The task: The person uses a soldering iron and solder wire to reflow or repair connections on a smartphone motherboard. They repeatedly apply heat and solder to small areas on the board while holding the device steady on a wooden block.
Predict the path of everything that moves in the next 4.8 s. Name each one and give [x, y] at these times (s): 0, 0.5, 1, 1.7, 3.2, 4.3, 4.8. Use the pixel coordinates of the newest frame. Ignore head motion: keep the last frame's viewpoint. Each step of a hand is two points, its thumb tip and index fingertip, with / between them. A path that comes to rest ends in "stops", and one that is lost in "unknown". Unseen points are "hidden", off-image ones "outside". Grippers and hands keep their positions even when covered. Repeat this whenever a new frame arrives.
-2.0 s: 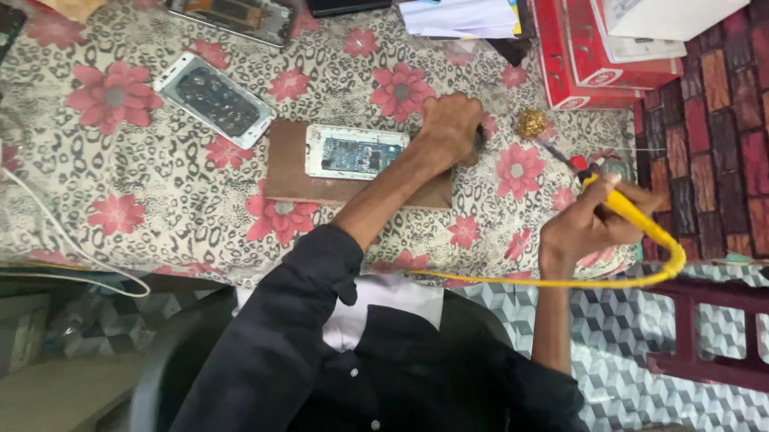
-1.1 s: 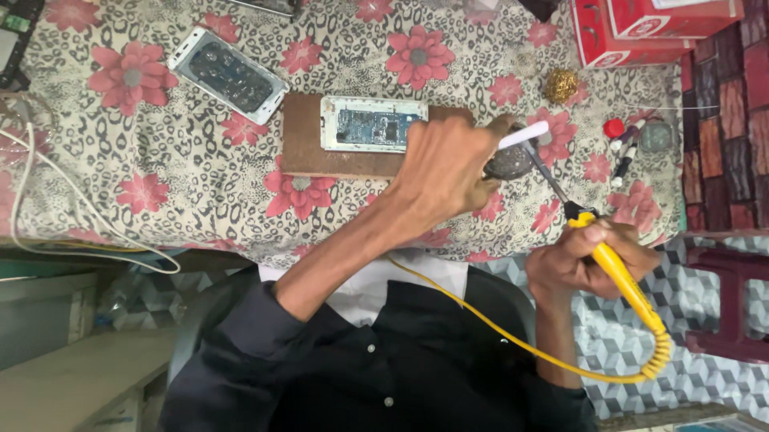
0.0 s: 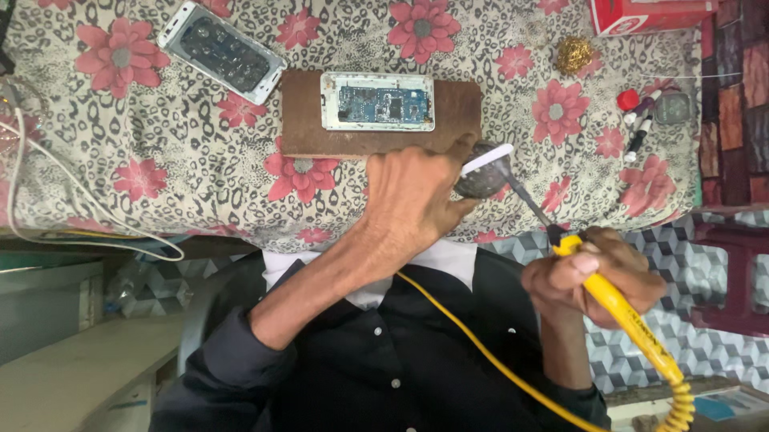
yellow soldering iron: [589, 271] [636, 274] [637, 270] [618, 274] [690, 224] [513, 146] [500, 153]
round dark gray tin: [483, 172] [490, 163] [477, 180] [471, 181] [511, 109] stops
metal tweezers: [471, 166] [450, 221] [462, 231] [452, 236] [495, 88] [346, 74] [344, 89]
left hand: [472, 207]/[466, 134] [472, 194]/[470, 143] [469, 202]/[460, 157] [461, 210]/[450, 163] [500, 134]/[472, 98] [353, 59]/[363, 44] [349, 74]/[355, 61]
right hand: [583, 265]/[602, 262] [635, 253]/[646, 259] [629, 262]/[627, 261] [607, 263]/[643, 263] [718, 234]/[671, 218] [525, 130]/[514, 136] [506, 136]/[502, 150]

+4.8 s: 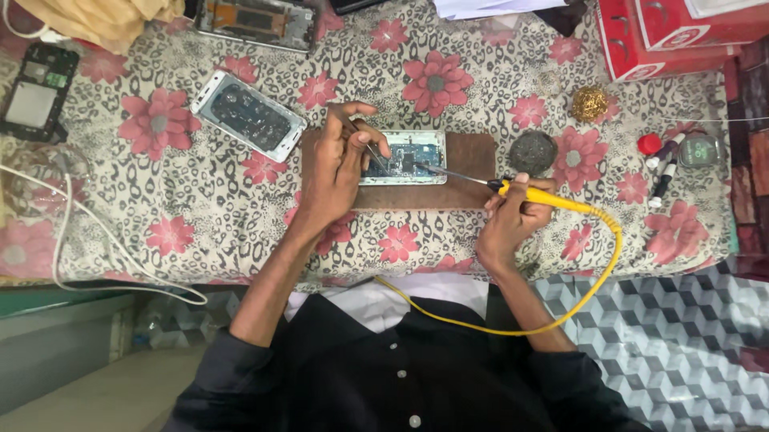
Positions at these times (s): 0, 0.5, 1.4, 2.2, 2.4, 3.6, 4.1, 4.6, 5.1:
metal tweezers: [362, 138] [356, 136] [347, 128] [332, 132] [340, 145] [364, 124] [352, 124] [354, 139] [348, 134]
left hand: [366, 124]/[371, 111] [359, 123]/[368, 116] [353, 119]/[365, 110] [340, 127]/[350, 114] [327, 122]/[342, 113] [371, 109]/[382, 105] [365, 117]/[374, 115] [351, 159]/[361, 122] [346, 119]/[356, 123]

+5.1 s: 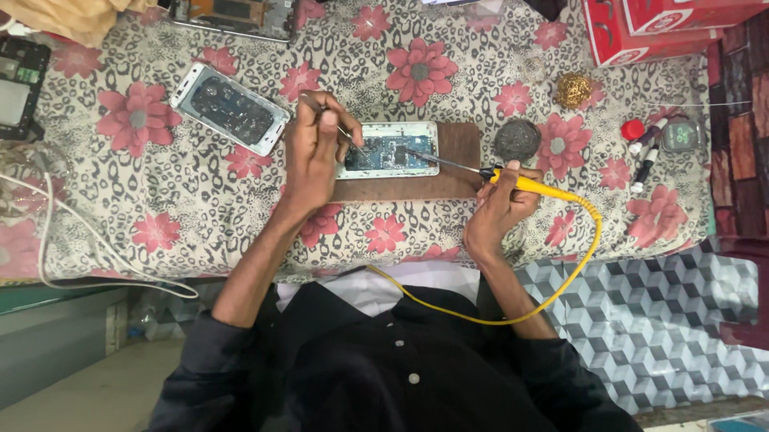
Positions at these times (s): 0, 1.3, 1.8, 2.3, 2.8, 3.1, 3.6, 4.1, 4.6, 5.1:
metal tweezers: [334, 124] [340, 127] [333, 124] [337, 120] [340, 113] [339, 115] [342, 113] [345, 110] stops
left hand: [332, 109]/[342, 112] [343, 117]/[345, 110] [345, 119]/[348, 114] [349, 117]/[352, 108] [353, 114]/[355, 106] [353, 113]/[358, 102] [351, 108]/[357, 99] [359, 109]/[364, 102] stops
right hand: [513, 165]/[507, 178] [519, 168]/[512, 179] [506, 173]/[505, 181] [500, 164]/[508, 174] [522, 164]/[517, 180] [524, 166]/[517, 179] [520, 161]/[516, 171] [510, 148]/[509, 160] [515, 157]/[513, 167] [504, 152]/[503, 164]

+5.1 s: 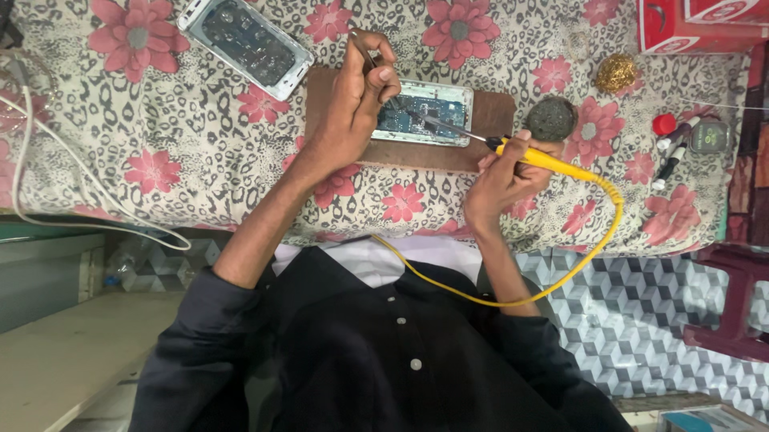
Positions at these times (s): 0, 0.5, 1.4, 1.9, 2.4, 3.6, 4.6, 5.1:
yellow soldering iron: [518, 151] [527, 156] [527, 153] [525, 152] [522, 150] [540, 157] stops
right hand: [525, 134]/[521, 146] [541, 138]/[532, 153] [539, 136]/[531, 150] [536, 134]/[531, 149] [534, 133]/[526, 147] [549, 140]/[539, 157] stops

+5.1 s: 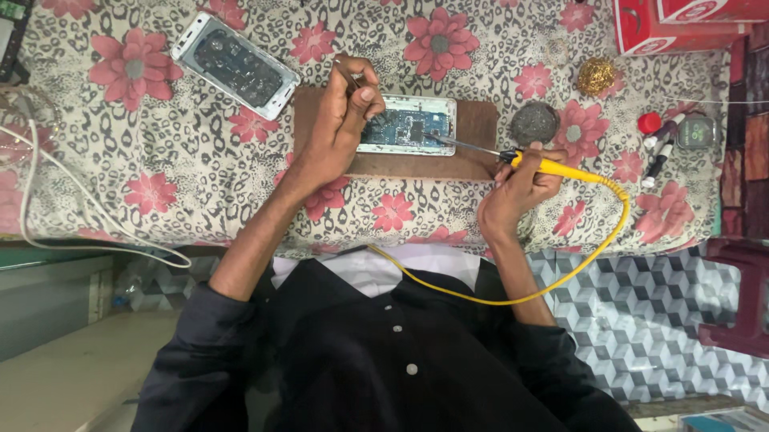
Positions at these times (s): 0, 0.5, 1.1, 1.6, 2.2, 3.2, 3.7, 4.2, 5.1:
metal tweezers: [354, 85] [354, 84] [364, 94] [358, 89] [362, 90] [369, 80] [368, 76] [367, 78] [367, 85]
left hand: [369, 87]/[375, 82] [370, 87]/[376, 82] [377, 94]/[381, 88] [374, 90]/[380, 86] [377, 91]/[382, 84] [383, 86]/[387, 80] [384, 83]/[389, 76] [381, 84]/[387, 77] [381, 90]/[385, 83]
right hand: [539, 142]/[532, 161] [545, 145]/[534, 162] [544, 140]/[535, 160] [545, 151]/[538, 162] [543, 153]/[539, 166] [547, 149]/[545, 165] [558, 143]/[551, 158] [552, 140]/[544, 157] [551, 144]/[544, 160]

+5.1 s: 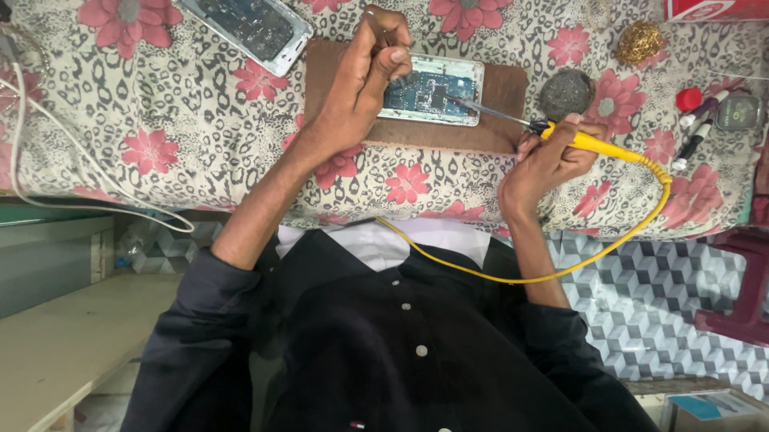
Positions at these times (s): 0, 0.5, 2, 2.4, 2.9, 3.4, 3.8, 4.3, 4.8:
yellow soldering iron: [562, 136] [565, 137] [561, 136] [553, 132] [547, 131] [551, 129] [546, 129] stops
metal tweezers: [383, 42] [379, 41] [370, 37] [365, 39] [363, 39] [351, 30] [372, 40] stops
left hand: [398, 48]/[403, 41] [395, 49]/[401, 40] [380, 39]/[396, 31] [380, 28]/[392, 23] [381, 26]/[392, 21] outside [393, 22]/[403, 9] [385, 19]/[397, 6] [394, 14]/[403, 3]
right hand: [575, 118]/[565, 135] [576, 122]/[567, 136] [575, 118]/[561, 135] [565, 109]/[552, 126] [561, 106]/[550, 127] [569, 103]/[552, 122] [564, 102]/[546, 121] [567, 104]/[554, 125] [561, 98]/[549, 118]

